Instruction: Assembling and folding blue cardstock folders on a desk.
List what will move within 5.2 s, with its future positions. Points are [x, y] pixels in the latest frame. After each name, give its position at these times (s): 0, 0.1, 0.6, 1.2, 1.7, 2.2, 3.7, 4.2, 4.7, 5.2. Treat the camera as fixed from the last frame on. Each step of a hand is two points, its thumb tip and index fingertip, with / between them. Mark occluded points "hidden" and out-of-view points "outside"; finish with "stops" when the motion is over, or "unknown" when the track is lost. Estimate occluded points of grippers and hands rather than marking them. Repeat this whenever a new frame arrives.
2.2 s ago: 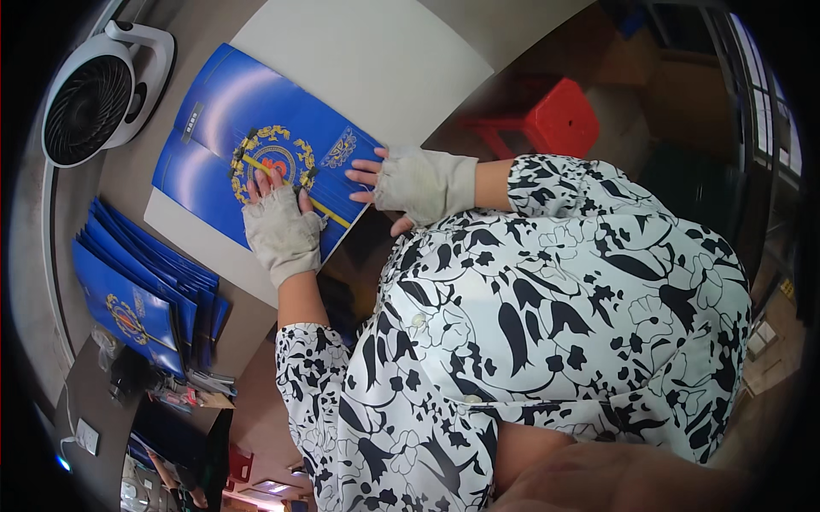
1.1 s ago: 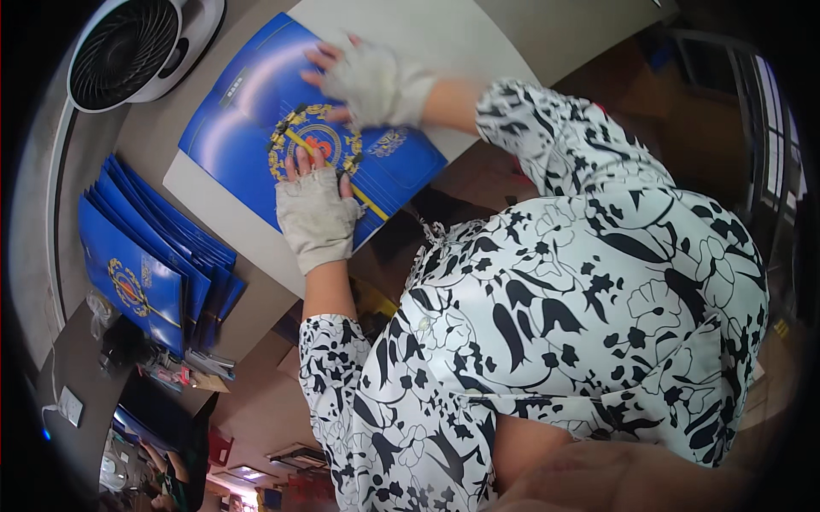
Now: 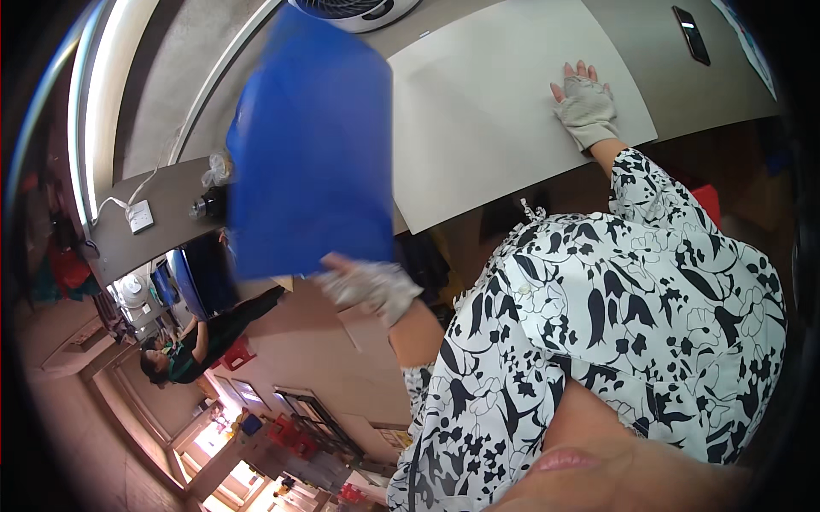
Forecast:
blue cardstock folder with gold emblem: [314, 154] [265, 179] [284, 154] [272, 147] stops
blue cardstock folder with gold emblem: [500, 115] [500, 115] [500, 115] [500, 115] [481, 125] [509, 116] [520, 125] [517, 122] [514, 121] [509, 121]
left hand: [328, 262]/[322, 269] [276, 294]/[273, 276] [322, 218]/[306, 192] [411, 189]/[384, 183] [353, 194]/[366, 194] [418, 158]/[391, 136] [499, 175]/[486, 144] [500, 177]/[482, 146] stops
right hand: [556, 90]/[570, 66] [564, 94]/[578, 70] [573, 121]/[582, 97] unknown

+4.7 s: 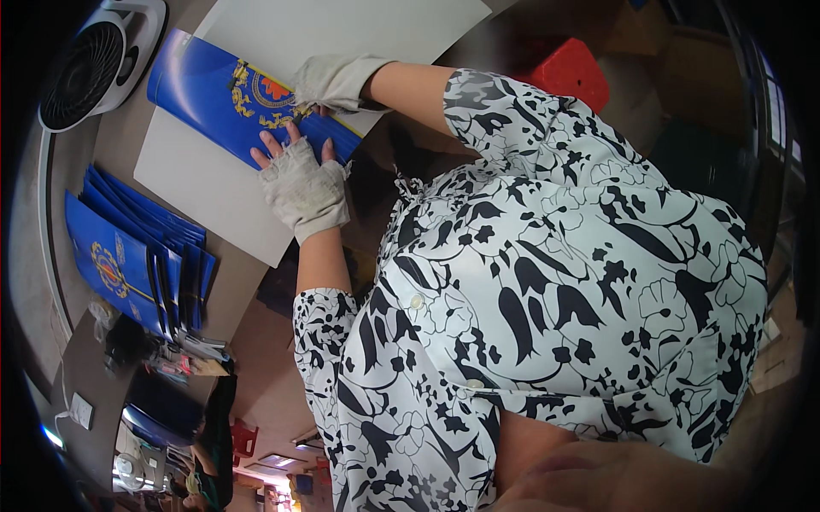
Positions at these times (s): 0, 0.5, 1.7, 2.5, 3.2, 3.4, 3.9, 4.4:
blue cardstock folder with gold emblem: [302, 87] [300, 91] [323, 114] [306, 99] [284, 97] [278, 110] [277, 118] [276, 107]
left hand: [325, 143]/[288, 125] [325, 149]/[288, 128] [203, 103]/[161, 122] [241, 141]/[198, 153] [242, 134]/[219, 145] [234, 162]/[202, 165] [243, 163]/[208, 175] [264, 160]/[233, 145]
right hand: [299, 105]/[312, 107] [300, 115]/[296, 98] [341, 159]/[325, 118] [317, 142]/[299, 102] [300, 140]/[284, 98] [335, 76]/[338, 37] outside [311, 120]/[269, 71]

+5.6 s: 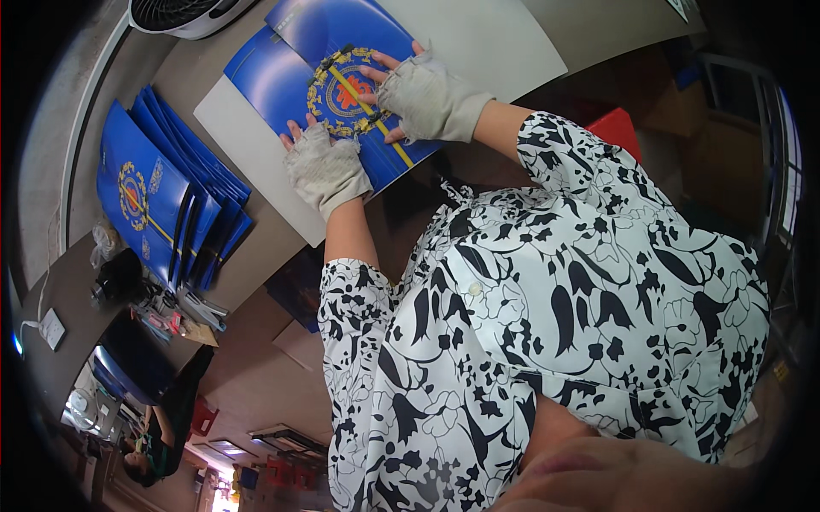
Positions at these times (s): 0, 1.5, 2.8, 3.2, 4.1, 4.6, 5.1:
blue cardstock folder with gold emblem: [340, 92] [339, 79] [389, 84] [351, 77] [416, 91] [372, 87] [356, 84]
left hand: [332, 136]/[309, 115] [372, 134]/[359, 105] [426, 152]/[397, 116] [386, 142]/[359, 110] [448, 165]/[427, 130] [420, 151]/[393, 119] [392, 142]/[367, 115]
right hand: [392, 138]/[367, 93] [402, 140]/[380, 104] outside [433, 169]/[408, 117] outside [390, 36]/outside [480, 89]/[491, 59]

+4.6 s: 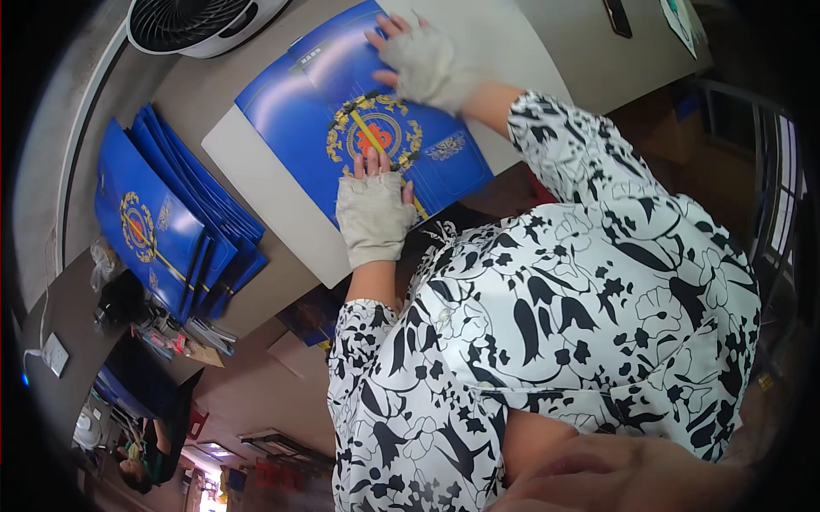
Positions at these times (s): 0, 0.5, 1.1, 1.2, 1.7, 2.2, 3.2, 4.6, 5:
blue cardstock folder with gold emblem: [361, 125] [349, 123] [348, 127] [350, 129] [366, 136] [364, 135] [339, 133] stops
left hand: [406, 187]/[381, 156] [381, 179]/[358, 152] [372, 179]/[347, 147] [368, 180]/[341, 149] [362, 175]/[340, 150] [360, 174]/[339, 149] [382, 226]/[353, 180] [384, 223]/[350, 176] [378, 217]/[350, 174]
right hand: [377, 77]/[373, 33] [464, 126]/[474, 96] [438, 200]/[431, 143] [441, 198]/[435, 141] [473, 136]/[482, 118] [476, 127]/[484, 107] [422, 200]/[387, 191] [403, 209]/[384, 194] [402, 210]/[385, 193]

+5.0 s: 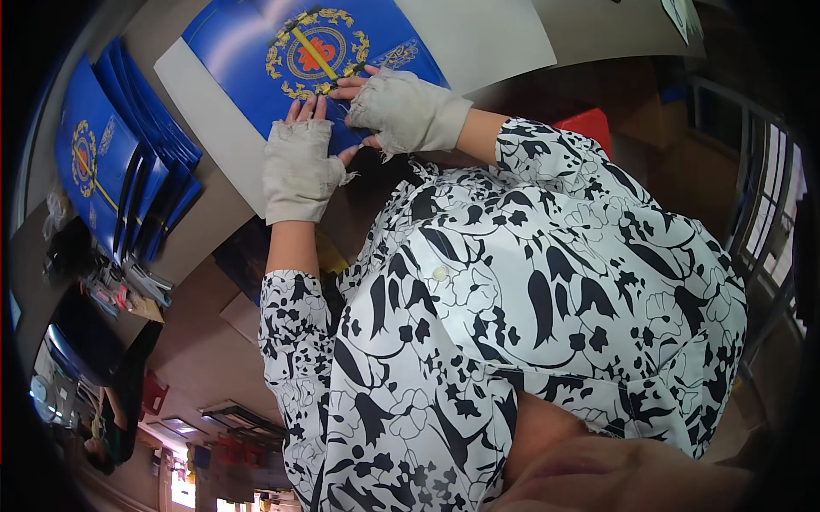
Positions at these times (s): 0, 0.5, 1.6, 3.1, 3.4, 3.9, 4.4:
blue cardstock folder with gold emblem: [311, 51] [311, 52] [307, 54] [329, 55] [335, 58] [341, 68] [354, 57]
left hand: [345, 147]/[319, 98] [339, 115]/[333, 74] [360, 132]/[329, 96] [378, 146]/[350, 107] [380, 154]/[351, 114] [384, 156]/[358, 121] [402, 154]/[376, 118]
right hand: [374, 141]/[356, 121] [364, 135]/[340, 105] [354, 99]/[334, 48] [376, 31]/outside outside outside outside

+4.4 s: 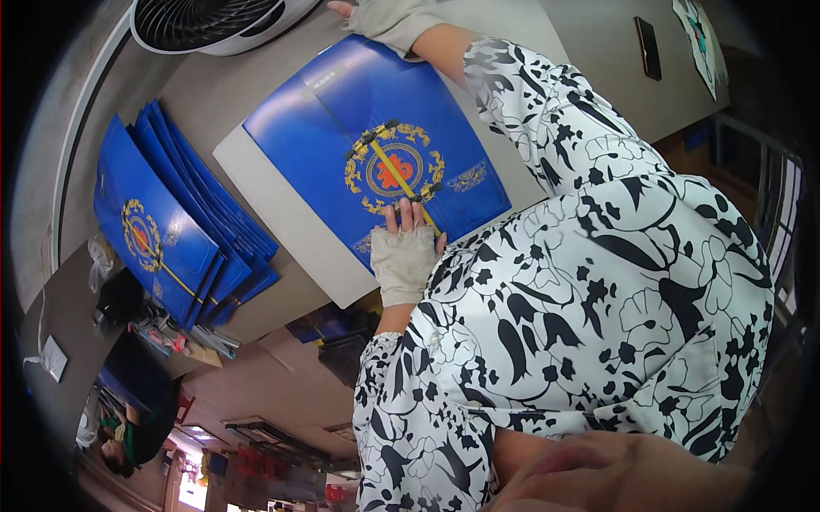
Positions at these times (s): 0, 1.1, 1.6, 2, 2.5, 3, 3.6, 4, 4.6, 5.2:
blue cardstock folder with gold emblem: [381, 154] [370, 150] [392, 143] [379, 146] [384, 157] [404, 152] [428, 154] [427, 151] [400, 154] [386, 163]
left hand: [439, 236]/[412, 205] [428, 229]/[398, 196] [443, 222]/[413, 183] [377, 160]/[337, 139] [353, 97]/[349, 83] [413, 87]/[395, 56] [418, 83]/[411, 70] [422, 80]/[418, 69] [354, 130]/[316, 113] [290, 103]/[275, 105]
right hand: [337, 6]/outside [389, 107]/[375, 66] [424, 52]/[430, 15] [489, 215]/[493, 168] [458, 64]/[446, 74] [452, 9]/[424, 35] outside/[429, 17] [417, 28]/[414, 32] [390, 50]/[409, 28] [366, 59]/[382, 31]

